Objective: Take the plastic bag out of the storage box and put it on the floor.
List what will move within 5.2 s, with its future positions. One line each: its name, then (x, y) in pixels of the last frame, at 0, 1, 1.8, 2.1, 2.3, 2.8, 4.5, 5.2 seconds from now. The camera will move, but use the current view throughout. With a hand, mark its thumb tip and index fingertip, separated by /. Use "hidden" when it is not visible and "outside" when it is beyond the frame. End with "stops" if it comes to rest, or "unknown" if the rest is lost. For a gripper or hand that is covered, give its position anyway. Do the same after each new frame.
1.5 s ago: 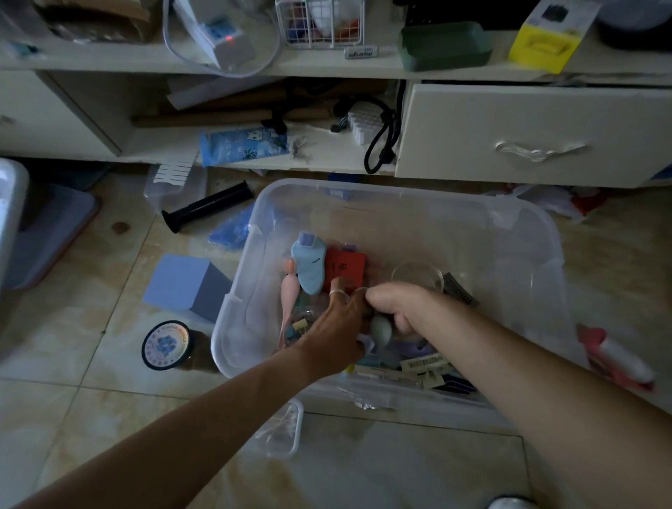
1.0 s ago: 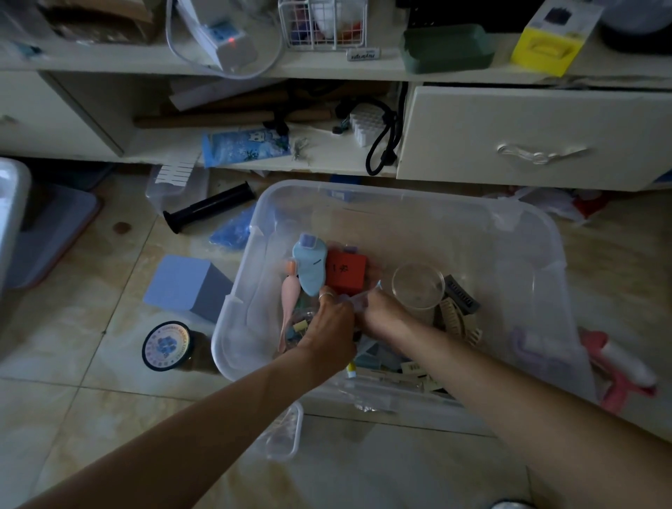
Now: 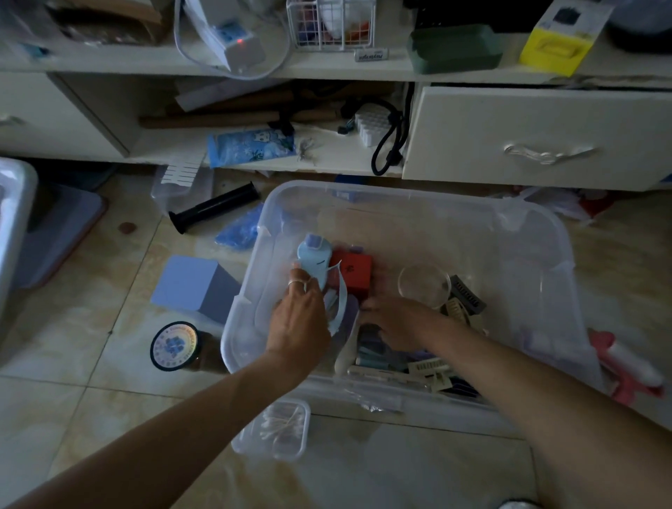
clear zip plastic bag: (338, 306) (338, 305) (336, 304) (342, 306) (342, 309) (346, 300) (360, 307) (351, 334)
bunch of purple and white spoons: hidden (354, 331) (379, 331) (377, 320) (406, 307) (387, 340) (367, 334) hidden
left hand: (320, 314)/(316, 270) (328, 325)/(336, 285) (334, 331)/(334, 284) (346, 340)/(335, 275) (349, 342)/(335, 272) (356, 339)/(346, 286) (367, 333)/(360, 308) (344, 320)/(342, 318)
right hand: (376, 330)/(358, 324) (368, 323)/(369, 320) (356, 311)/(353, 321) (365, 304)/(363, 306) (381, 286)/(380, 301) (350, 317)/(352, 325) (356, 318)/(345, 329) (364, 332)/(349, 331)

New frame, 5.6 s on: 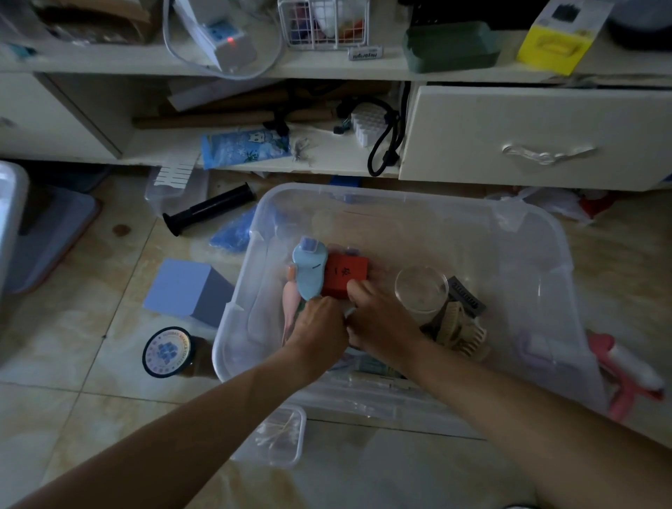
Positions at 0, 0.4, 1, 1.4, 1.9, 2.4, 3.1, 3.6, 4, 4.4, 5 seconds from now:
clear zip plastic bag: (348, 344) (363, 341) (357, 345) (354, 335) (354, 345) (360, 354) (369, 315) (363, 300) (362, 298) (354, 293) (340, 261)
bunch of purple and white spoons: hidden hidden hidden (354, 332) hidden hidden (372, 310) (365, 290) (365, 291) (356, 291) (340, 255)
pink plastic spoon: (290, 306) (290, 306) (281, 305) (343, 260) hidden hidden (369, 319) (364, 312) (355, 308) (349, 309) (336, 276)
light blue oval gadget: (310, 269) (310, 269) (333, 266) (341, 275) stops
light blue long-handled brush: hidden hidden hidden hidden hidden hidden (385, 361) (385, 361) (385, 361) (393, 377) (419, 352)
left hand: (339, 321)/(341, 321) (349, 351)/(340, 336) (354, 347)/(339, 338) (328, 336)/(330, 337) (337, 339)/(335, 336) (352, 338)/(354, 341) (345, 301)/(348, 290) (321, 287)/(336, 270) (314, 310)/(340, 289) (310, 287)/(327, 274) (292, 266)/(313, 255)
right hand: (359, 339)/(358, 328) (316, 300)/(295, 309) (286, 294)/(285, 297) (343, 262)/(342, 248) (374, 340)/(371, 345) (367, 347)/(379, 358) (412, 330)/(419, 336) (407, 290)/(399, 291) (391, 379)/(391, 362) (399, 398)/(407, 375) (413, 322)/(416, 322)

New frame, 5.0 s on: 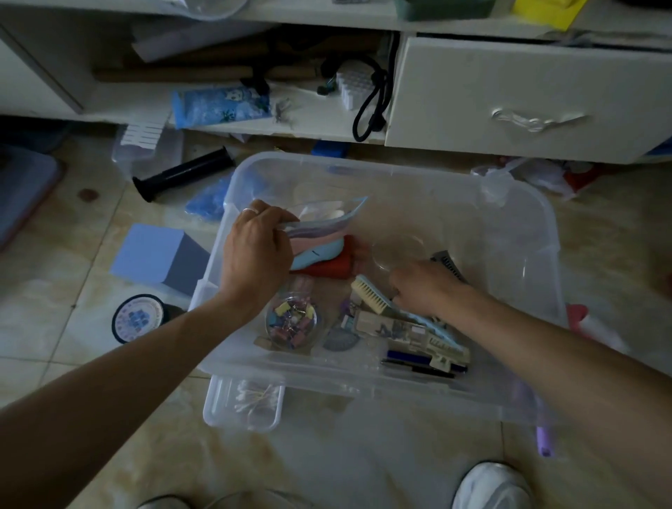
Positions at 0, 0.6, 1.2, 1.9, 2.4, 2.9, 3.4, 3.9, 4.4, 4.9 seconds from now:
clear zip plastic bag: (320, 227) (315, 228) (319, 232) (343, 237) (355, 232) (351, 226) (342, 249) (346, 333) (344, 337) (341, 307)
bunch of purple and white spoons: (320, 220) (313, 224) (316, 229) (343, 230) (356, 229) (352, 223) (351, 278) (349, 333) hidden hidden
pink plastic spoon: (315, 241) (311, 244) (313, 249) (339, 256) (352, 254) (348, 250) (336, 268) (327, 347) (323, 348) (338, 322)
light blue oval gadget: (318, 252) (318, 252) (318, 252) hidden hidden hidden hidden (307, 250) (359, 295) (363, 289)
round tub of colorful clips: (291, 319) (306, 313) (322, 304) (324, 314) (314, 323) stops
left hand: (270, 231)/(292, 220) (264, 232)/(287, 223) (264, 238)/(292, 228) (294, 243)/(317, 237) (305, 242)/(329, 233) (303, 234)/(325, 228) (283, 239)/(299, 246) (306, 290)/(321, 296) (306, 293)/(300, 310) (311, 304)/(319, 283)
right hand: (394, 292)/(398, 292) (340, 319)/(300, 322) (273, 350)/(264, 352) (378, 345)/(339, 328) (445, 304)/(438, 305) (409, 349)/(424, 329) (412, 283)/(371, 257) (338, 263)/(318, 230) (375, 293)/(352, 255) (337, 301)/(354, 293)

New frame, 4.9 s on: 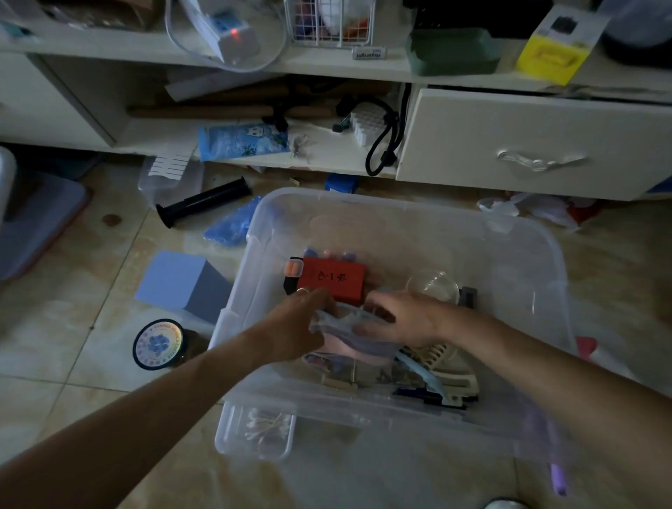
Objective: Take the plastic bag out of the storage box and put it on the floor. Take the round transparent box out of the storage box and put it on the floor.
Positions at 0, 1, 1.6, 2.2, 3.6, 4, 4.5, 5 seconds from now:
clear zip plastic bag: (355, 336) (364, 342) (362, 336) (376, 319) (130, 313) (84, 371) (100, 376) (115, 382)
pink plastic spoon: (352, 351) (362, 352) (356, 351) (374, 324) (159, 309) (114, 347) (125, 365) (137, 383)
left hand: (326, 332)/(333, 311) (330, 310)/(319, 275) (343, 340)/(349, 319) (354, 334)/(354, 317) (118, 350)/(120, 304) (111, 385)/(112, 364) unknown
right hand: (352, 330)/(367, 322) (378, 324)/(389, 323) (404, 325)/(413, 325) (394, 279)/(396, 283) (157, 325)/(149, 277) (199, 262)/(188, 252) (231, 271)/(216, 268) (221, 284)/(215, 283)

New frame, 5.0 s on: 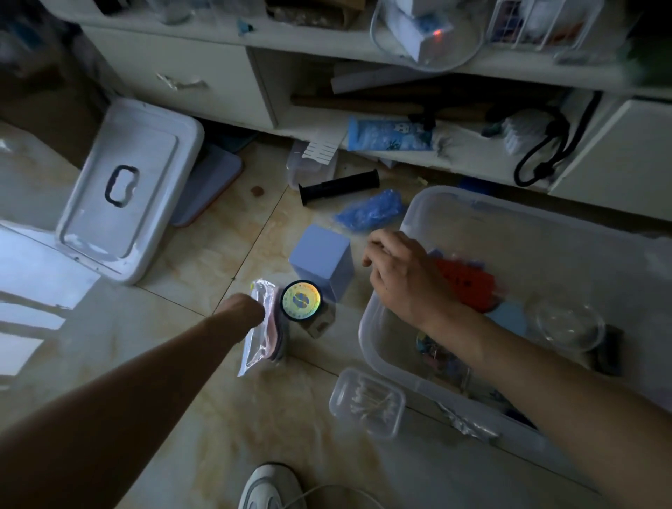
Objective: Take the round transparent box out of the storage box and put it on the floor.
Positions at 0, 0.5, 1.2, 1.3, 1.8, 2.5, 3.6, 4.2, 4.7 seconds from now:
round transparent box: (569, 323) (569, 323) (569, 323) (569, 323) (553, 331) (455, 322) stops
small purple cube case: (481, 265) (481, 265) (481, 265) (481, 265) (481, 265) (481, 265) (469, 288) hidden hidden
left hand: (248, 318)/(251, 321) (362, 227)/(375, 199) (478, 344)/(476, 337) (487, 351)/(488, 333) (463, 333)/(463, 331) (456, 291)/(458, 308) (441, 280)/(447, 306) (445, 277)/(460, 300) (447, 275)/(452, 299)
right hand: (375, 265)/(368, 263) (438, 244)/(433, 239) (529, 375)/(521, 354) (522, 358)/(522, 339) (589, 326)/(589, 316) (488, 306)/(490, 273) (482, 293)/(481, 287) (457, 270)/(442, 249) (484, 315)/(466, 280)

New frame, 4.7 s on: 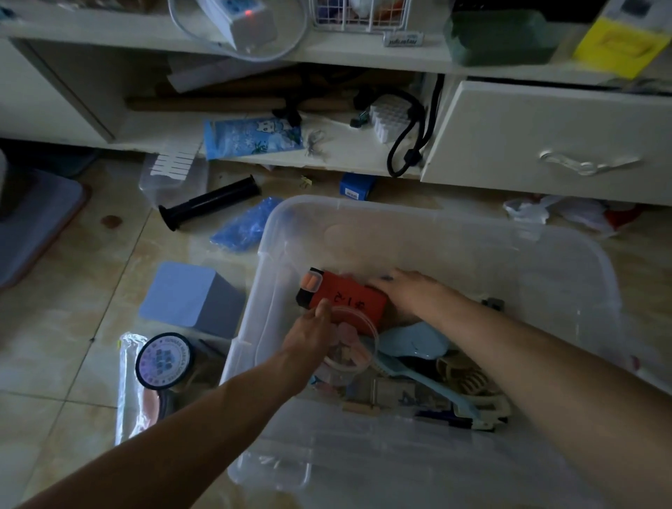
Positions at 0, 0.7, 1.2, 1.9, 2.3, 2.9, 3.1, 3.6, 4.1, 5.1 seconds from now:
round transparent box: (345, 342) (347, 341) (345, 344) (349, 341) (350, 340) (365, 333) (360, 330) (344, 336) (336, 336) (359, 320)
small orange cube case: (312, 281) (312, 281) (312, 281) (312, 281) (312, 281) (312, 281) (312, 281) (312, 281) (320, 271) (372, 325)
small pink cube case: hidden hidden hidden hidden hidden (424, 302) (396, 296) (361, 306) (331, 315) (351, 303)
small purple cube case: hidden hidden hidden (365, 336) (364, 331) (377, 318) (372, 314) hidden hidden hidden
left hand: (330, 291)/(344, 313) (325, 293)/(346, 316) (329, 300)/(348, 320) (330, 296)/(347, 325) (331, 295)/(348, 324) (345, 292)/(362, 310) (340, 289)/(357, 306) (312, 289)/(340, 306) (312, 305)/(324, 310) (347, 293)/(341, 302)
right hand: (386, 315)/(364, 281) (374, 305)/(379, 294) (327, 317)/(359, 344) (384, 327)/(377, 295) (402, 322)/(393, 295) (420, 311)/(417, 300) (386, 323)/(384, 292) (316, 311)/(348, 333) (325, 286)/(314, 278) (408, 308)/(408, 294)

